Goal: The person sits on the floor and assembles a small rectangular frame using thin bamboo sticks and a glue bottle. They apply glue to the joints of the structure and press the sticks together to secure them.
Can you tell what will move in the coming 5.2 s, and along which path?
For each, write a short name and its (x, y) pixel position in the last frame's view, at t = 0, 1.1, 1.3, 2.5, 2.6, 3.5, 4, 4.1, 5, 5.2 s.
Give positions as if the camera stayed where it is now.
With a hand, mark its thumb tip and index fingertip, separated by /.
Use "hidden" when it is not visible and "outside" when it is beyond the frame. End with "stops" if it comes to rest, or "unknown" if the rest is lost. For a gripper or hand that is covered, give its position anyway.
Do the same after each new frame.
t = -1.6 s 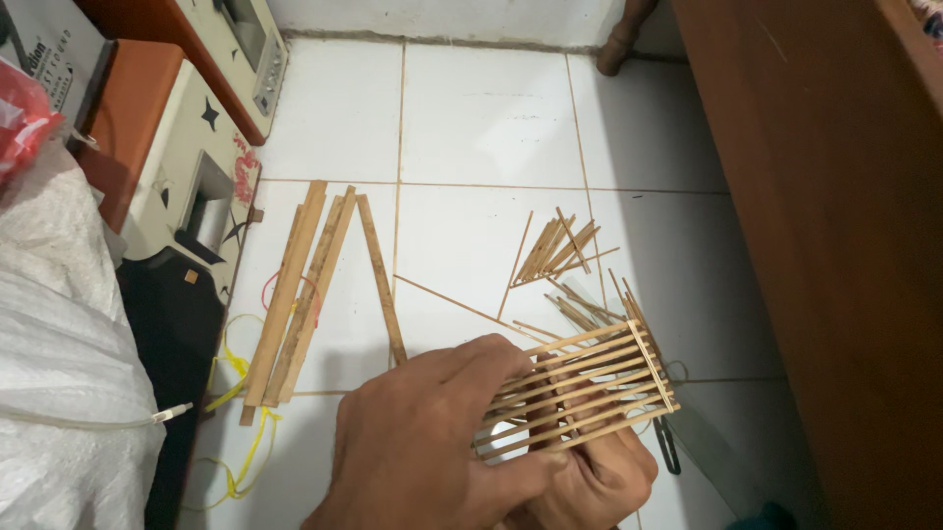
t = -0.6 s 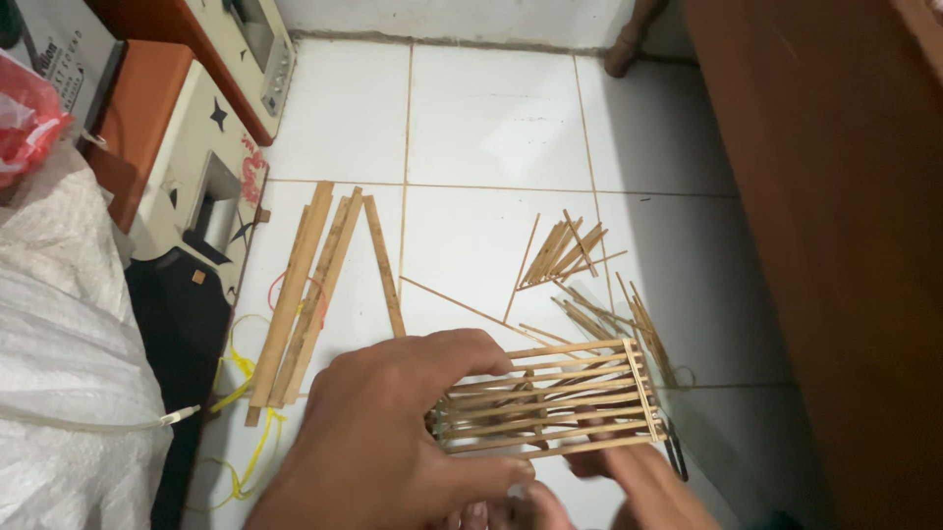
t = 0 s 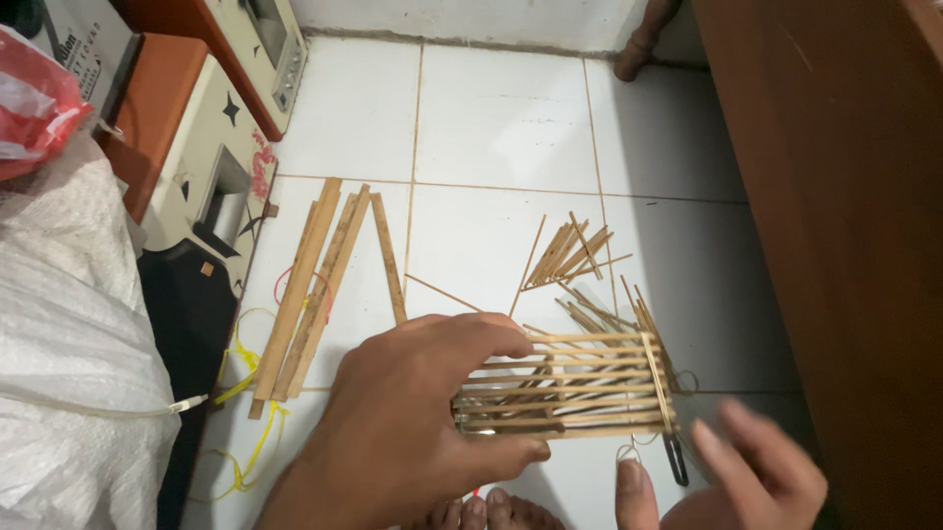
bamboo stick frame: (560, 387) (555, 349) (555, 345) (558, 352) (558, 345) (554, 382) (537, 352) (535, 342) (535, 325) (534, 325)
left hand: (528, 451)/(519, 351) (533, 455)/(483, 461) (551, 439)/(510, 410) (526, 421)/(499, 432) (465, 396)/(427, 391) (530, 448)/(485, 279) (511, 414)/(467, 258) (511, 400)/(471, 252) (512, 361)/(491, 254) (495, 344)/(494, 271)
right hand: (630, 457)/(684, 438) (601, 404)/(616, 372) (592, 407)/(608, 379) (606, 409)/(618, 378) (608, 400)/(617, 369) (646, 438)/(652, 327) (627, 387)/(631, 293) (629, 372)/(638, 279) (628, 344)/(633, 259) (627, 342)/(634, 260)

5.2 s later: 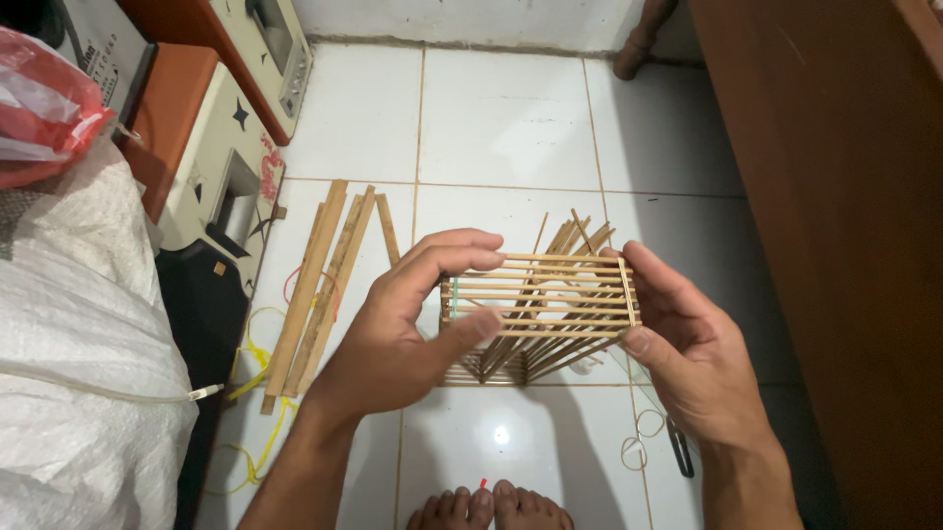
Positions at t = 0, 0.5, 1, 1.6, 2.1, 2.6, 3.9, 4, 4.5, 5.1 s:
bamboo stick frame: (533, 312) (524, 283) (513, 297) (513, 340) (514, 358) (514, 363) (535, 261) (532, 263) (533, 278) (536, 289)
left hand: (496, 328)/(495, 260) (488, 286)/(466, 212) (492, 222)/(473, 186) (490, 236)/(468, 216) (490, 232)/(464, 227) (491, 234)/(466, 233) (503, 270)/(479, 188) (500, 272)/(473, 189) (547, 330)/(497, 304) (539, 314)/(530, 305)
right hand: (622, 328)/(629, 252) (640, 263)/(619, 209) (631, 190)/(596, 175) (614, 205)/(577, 199) (601, 211)/(567, 215) (597, 215)/(562, 228) (647, 268)/(636, 203) (643, 276)/(636, 207) (638, 312)/(640, 237) (637, 331)/(642, 251)

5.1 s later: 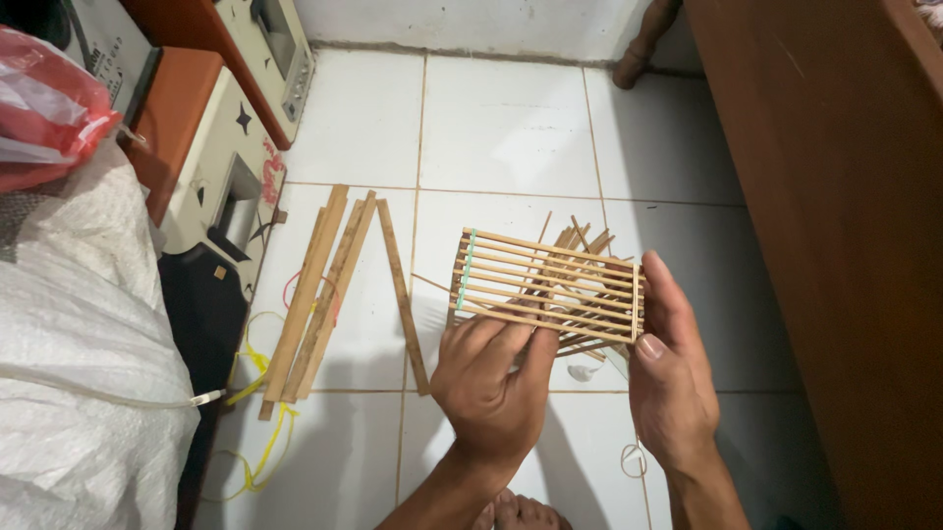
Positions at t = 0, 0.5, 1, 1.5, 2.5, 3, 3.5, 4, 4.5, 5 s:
white glue bottle with long nozzle: (581, 372) (581, 372) (642, 350) (711, 324) (773, 252) (748, 249) (754, 249) stops
left hand: (546, 321)/(537, 312) (546, 322)/(533, 318) (545, 328)/(539, 322) (539, 341)/(530, 324) (529, 341)/(517, 334) stops
right hand: (643, 339)/(647, 259) (685, 382)/(694, 354) (578, 381)/(588, 364) (718, 340)/(735, 298) (819, 254)/(800, 242) (788, 249)/(773, 225) (792, 249)/(777, 231) (789, 250)/(775, 222) (790, 250)/(777, 229) (792, 248)/(779, 229)

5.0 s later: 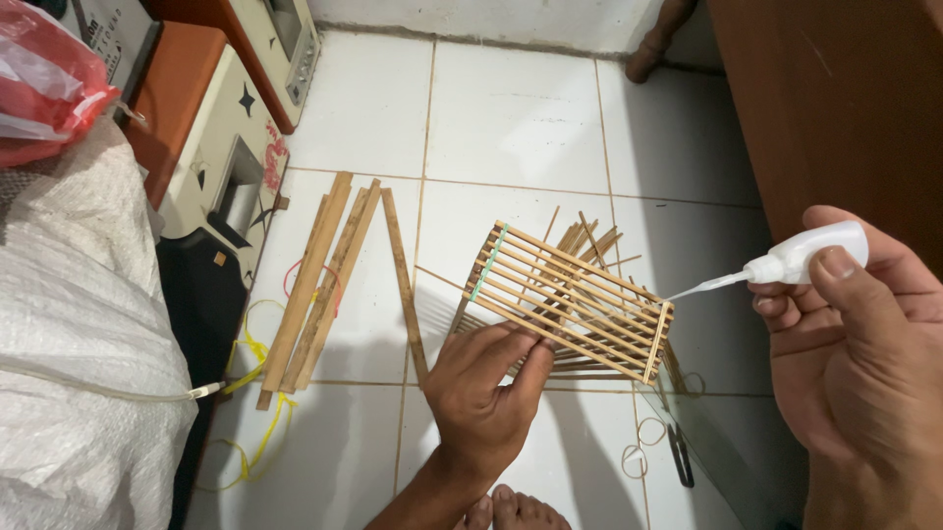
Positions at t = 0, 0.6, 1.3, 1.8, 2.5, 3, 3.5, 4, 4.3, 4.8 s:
right hand: (823, 254)/(809, 234) (826, 251)/(815, 233) (827, 252)/(814, 234) (830, 253)/(819, 234) (831, 249)/(818, 233) (821, 250)/(814, 230) (838, 253)/(833, 240) (831, 252)/(822, 230) (832, 252)/(818, 235) (838, 258)/(828, 243)

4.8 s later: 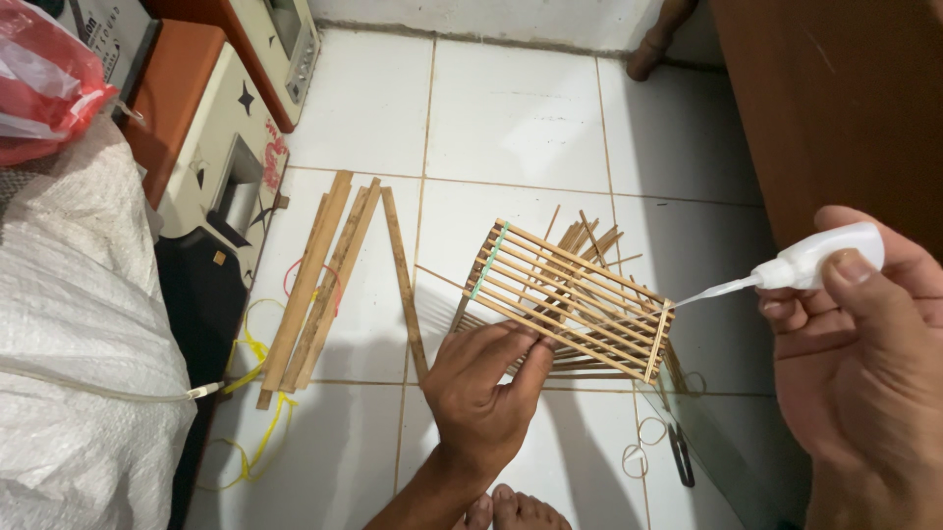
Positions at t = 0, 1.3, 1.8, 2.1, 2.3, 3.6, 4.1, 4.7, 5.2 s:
white glue bottle with long nozzle: (825, 258) (778, 323) (824, 320) (837, 323) (844, 331) (841, 338) stops
right hand: (841, 257)/(830, 242) (807, 328)/(780, 312) (853, 324)/(823, 299) (859, 327)/(839, 304) (861, 337)/(847, 311) (849, 338)/(848, 314) (854, 344)/(852, 316) stops

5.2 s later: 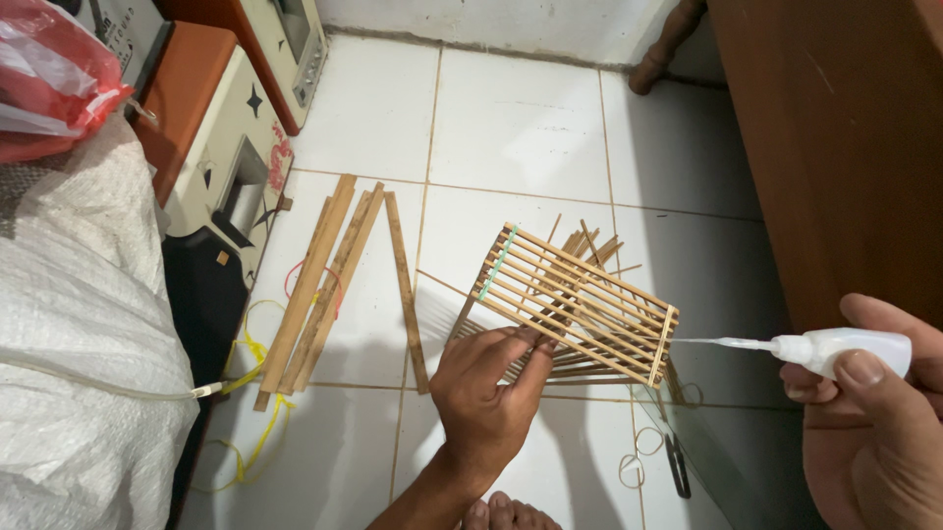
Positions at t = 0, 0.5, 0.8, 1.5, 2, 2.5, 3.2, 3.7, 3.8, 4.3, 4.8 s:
right hand: (851, 357)/(854, 330) (857, 358)/(858, 333) (855, 356)/(856, 330) (863, 354)/(868, 330) (865, 354)/(864, 331) (855, 356)/(857, 330) (850, 354)/(854, 328) (856, 352)/(858, 329) (855, 353)/(856, 327) (850, 354)/(854, 328) (880, 353)/(860, 346)

